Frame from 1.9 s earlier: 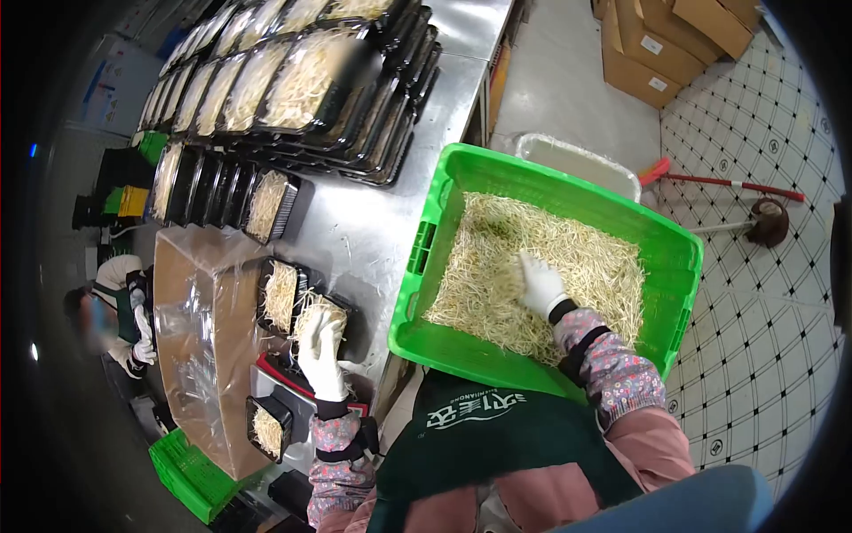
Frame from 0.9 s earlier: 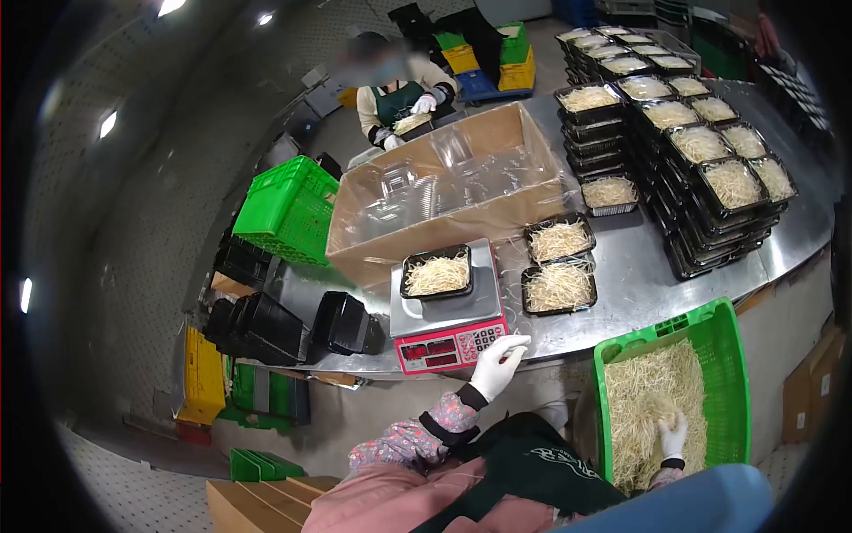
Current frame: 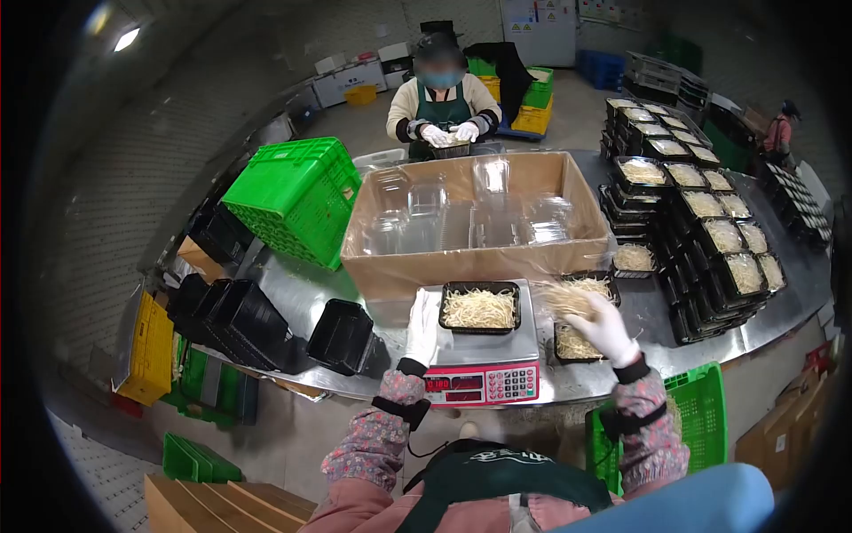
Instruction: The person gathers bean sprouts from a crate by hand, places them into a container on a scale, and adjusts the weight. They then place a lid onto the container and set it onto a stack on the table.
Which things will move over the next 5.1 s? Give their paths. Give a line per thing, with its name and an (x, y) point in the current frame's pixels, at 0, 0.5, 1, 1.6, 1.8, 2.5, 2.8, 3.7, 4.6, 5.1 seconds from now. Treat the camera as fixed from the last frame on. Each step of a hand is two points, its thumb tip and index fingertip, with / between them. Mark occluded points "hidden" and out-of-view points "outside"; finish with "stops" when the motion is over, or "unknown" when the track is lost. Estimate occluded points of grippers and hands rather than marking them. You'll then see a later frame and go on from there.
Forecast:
handful of bean sprouts: (564, 298) (523, 303) (489, 307) (542, 280) (574, 274) (502, 292) (527, 277) hidden hidden hidden
left hand: (435, 310)/(425, 290) (469, 307)/(466, 282) (473, 307)/(472, 288) (477, 306)/(473, 285) (459, 295)/(453, 273) (478, 308)/(475, 285) (478, 311)/(476, 288) (488, 320)/(486, 283) (456, 316)/(439, 277) (492, 311)/(483, 291)
right hand: (569, 319)/(573, 290) (467, 316)/(469, 289) (487, 319)/(480, 286) (559, 279)/(560, 275) (586, 276)/(586, 273) (504, 291)/(504, 285) (537, 279)/(538, 274) (540, 286)/(543, 286) (515, 298)/(510, 263) (476, 298)/(481, 293)

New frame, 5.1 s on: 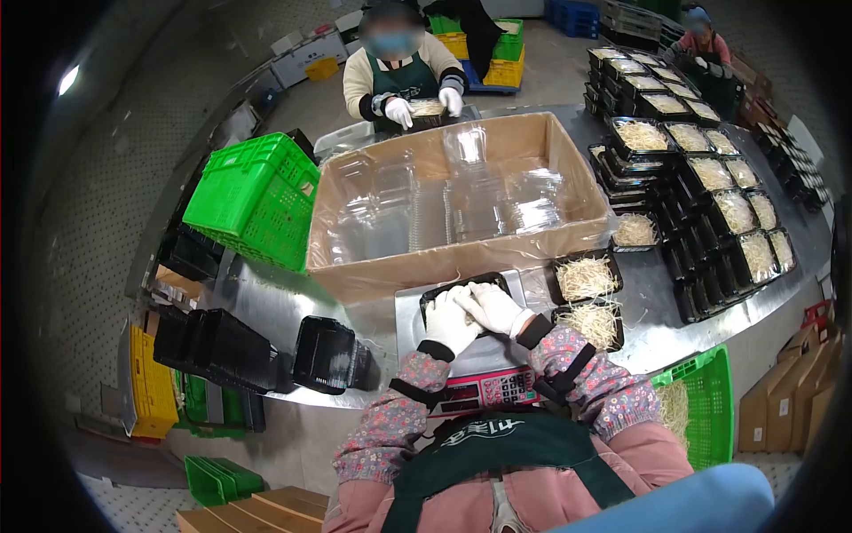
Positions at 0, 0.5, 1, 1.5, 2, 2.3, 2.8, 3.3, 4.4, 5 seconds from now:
black tray of bean sprouts: (469, 301) (425, 342) (451, 325) (472, 314) (472, 314) (472, 314) (472, 314) (471, 316) (461, 315) (614, 258)
clear plastic lid: hidden hidden hidden hidden (528, 197) (486, 203) (474, 313) (470, 315) (461, 314) (614, 256)
left hand: (480, 317)/(468, 295) (437, 357)/(423, 322) (467, 340)/(445, 301) (427, 324)/(408, 299) (402, 337)/(390, 318) (392, 343)/(379, 325) (429, 305)/(424, 295) (433, 305)/(427, 301) (452, 333)/(476, 346) (476, 333)/(486, 342)
right hand: (460, 307)/(466, 296) (453, 319)/(439, 298) (506, 233)/(511, 228) (481, 214)/(479, 212) (486, 208)/(488, 206) (520, 206)/(516, 169) (503, 290)/(506, 275) (496, 283)/(501, 283) (429, 313)/(432, 280) (634, 267)/(630, 265)

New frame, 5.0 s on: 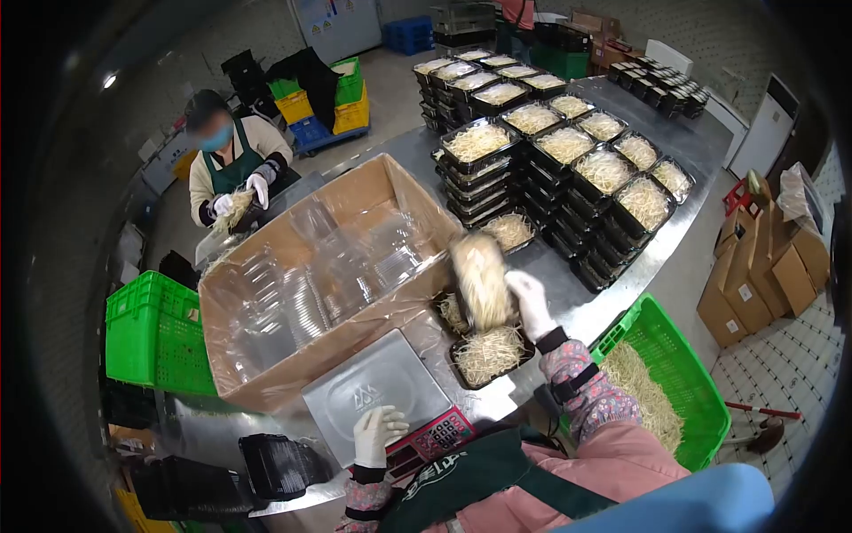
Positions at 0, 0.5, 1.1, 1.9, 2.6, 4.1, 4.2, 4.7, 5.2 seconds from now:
black tray of bean sprouts: (482, 282) (505, 218) stops
black tray of bean sprouts: (490, 354) (490, 354) (489, 349) (381, 396) (378, 398) (386, 375) (390, 376) (376, 380) (376, 380)
clear plastic lid: (482, 280) (504, 216) stops
left hand: (378, 408)/(392, 410) (430, 400)/(424, 384) (460, 363)/(459, 346) (357, 414)/(333, 397) (391, 422)/(349, 387) (392, 397)/(374, 358) (394, 394)/(380, 355) (565, 409)/(579, 383) (536, 420)/(541, 404)
right hand: (507, 281)/(503, 279) (516, 233)/(516, 242) (522, 339)/(518, 333) (374, 424)/(355, 394) (372, 370)/(362, 343) (553, 426)/(566, 400) (584, 433)/(600, 410) (617, 416)/(640, 394) (630, 400)/(634, 395)

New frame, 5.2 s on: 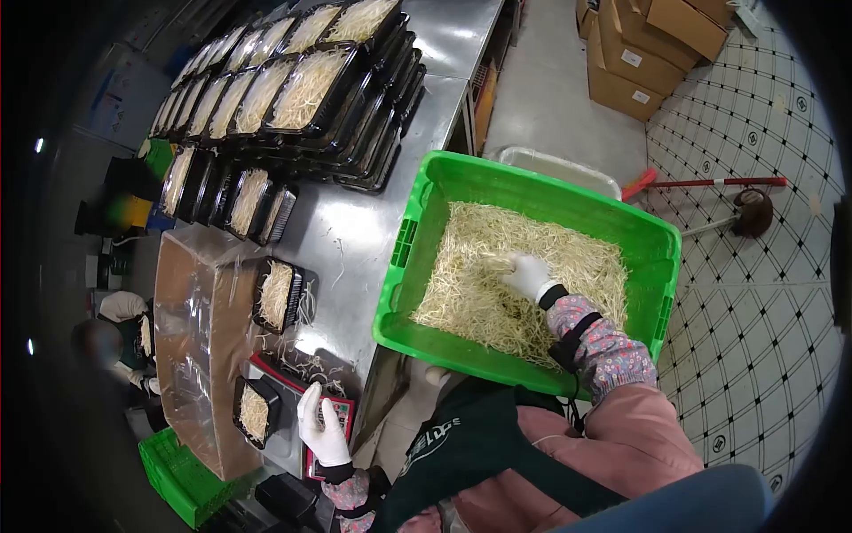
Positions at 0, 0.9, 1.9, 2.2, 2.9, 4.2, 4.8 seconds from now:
handful of bean sprouts: (506, 269) (294, 332) (225, 376) (240, 335) (248, 397) (219, 390) (232, 366)
left hand: (327, 403)/(318, 388) (242, 462)/(230, 455) (251, 425)/(236, 416) (240, 452)/(223, 442) (253, 421)/(239, 413) (247, 445)/(211, 442) (248, 427)/(233, 417)
right hand: (502, 277)/(509, 266) (306, 349)/(286, 324) (229, 378)/(218, 364) (242, 339)/(235, 329) (259, 399)/(247, 389) (224, 392)/(215, 380) (235, 364)/(227, 350)

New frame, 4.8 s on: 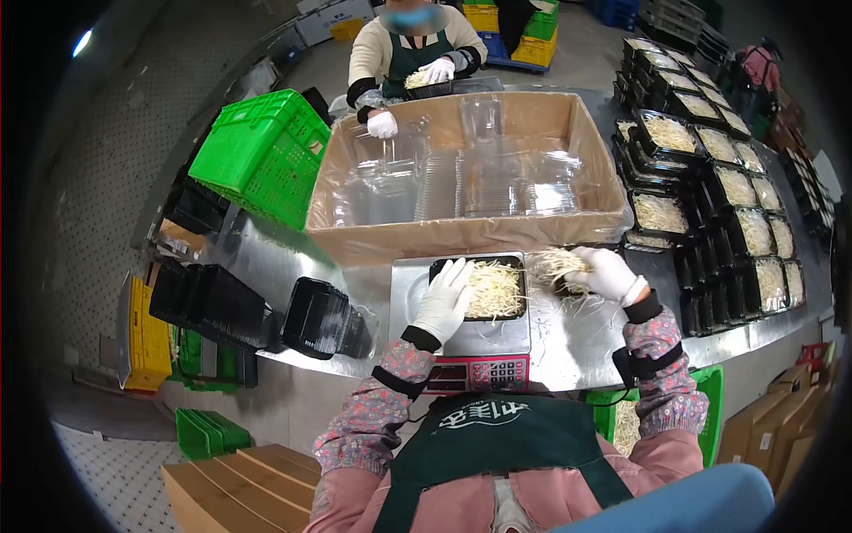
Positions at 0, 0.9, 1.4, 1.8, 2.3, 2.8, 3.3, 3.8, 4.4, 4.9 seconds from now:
black tray of bean sprouts: (482, 288) (482, 288) (482, 288) (482, 288) (478, 284) (414, 281) (432, 302) (465, 296) (460, 301) (460, 301)
clear plastic lid: hidden hidden hidden hidden hidden hidden hidden hidden (474, 239) (506, 253)
handful of bean sprouts: (556, 266) (590, 262) hidden hidden hidden hidden hidden hidden hidden hidden
left hand: (466, 292)/(469, 267) (464, 329)/(452, 269) (460, 330)/(454, 266) (501, 308)/(497, 267) (491, 308)/(484, 263) (420, 297)/(404, 264) (444, 321)/(426, 281) (481, 323)/(458, 268) (363, 290)/(374, 267) (380, 298)/(382, 285)
right hand: (569, 277)/(571, 256) (597, 266)/(601, 246) (567, 281)/(573, 244) (536, 295)/(542, 291) (490, 280)/(493, 259) (463, 328)/(465, 297) (485, 279)/(484, 249) (524, 186)/(528, 157) (535, 215)/(533, 204) (567, 250)/(567, 235)

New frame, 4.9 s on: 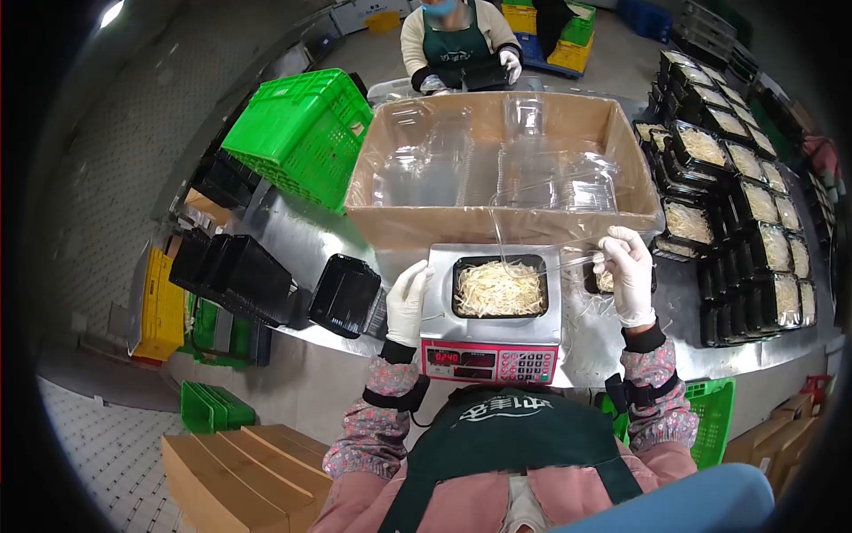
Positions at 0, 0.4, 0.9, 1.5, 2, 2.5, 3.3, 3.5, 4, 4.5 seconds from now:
black tray of bean sprouts: (499, 286) (499, 286) (499, 286) (499, 286) (499, 286) (500, 290) (498, 283) (492, 284) (517, 299) (701, 211)
clear plastic lid: (552, 241) (535, 249) (544, 246) (500, 283) (499, 286) (500, 288) (498, 281) (492, 281) (520, 297) (704, 208)
left hand: (423, 276)/(424, 264) (420, 320)/(420, 317) (484, 298)/(480, 289) (432, 277)/(424, 250) (452, 276)/(448, 263) (462, 272)/(460, 265) (457, 301)/(458, 311) (488, 304)/(509, 322) (501, 314)/(504, 332) (596, 293)/(597, 291)
right hand: (609, 242)/(610, 229) (592, 254)/(592, 240) (602, 251)/(603, 236) (547, 279)/(550, 266) (533, 270)/(532, 255) (526, 258)/(530, 264) (540, 295)/(548, 304) (475, 258)/(484, 234) (522, 271)/(524, 268) (715, 222)/(719, 230)

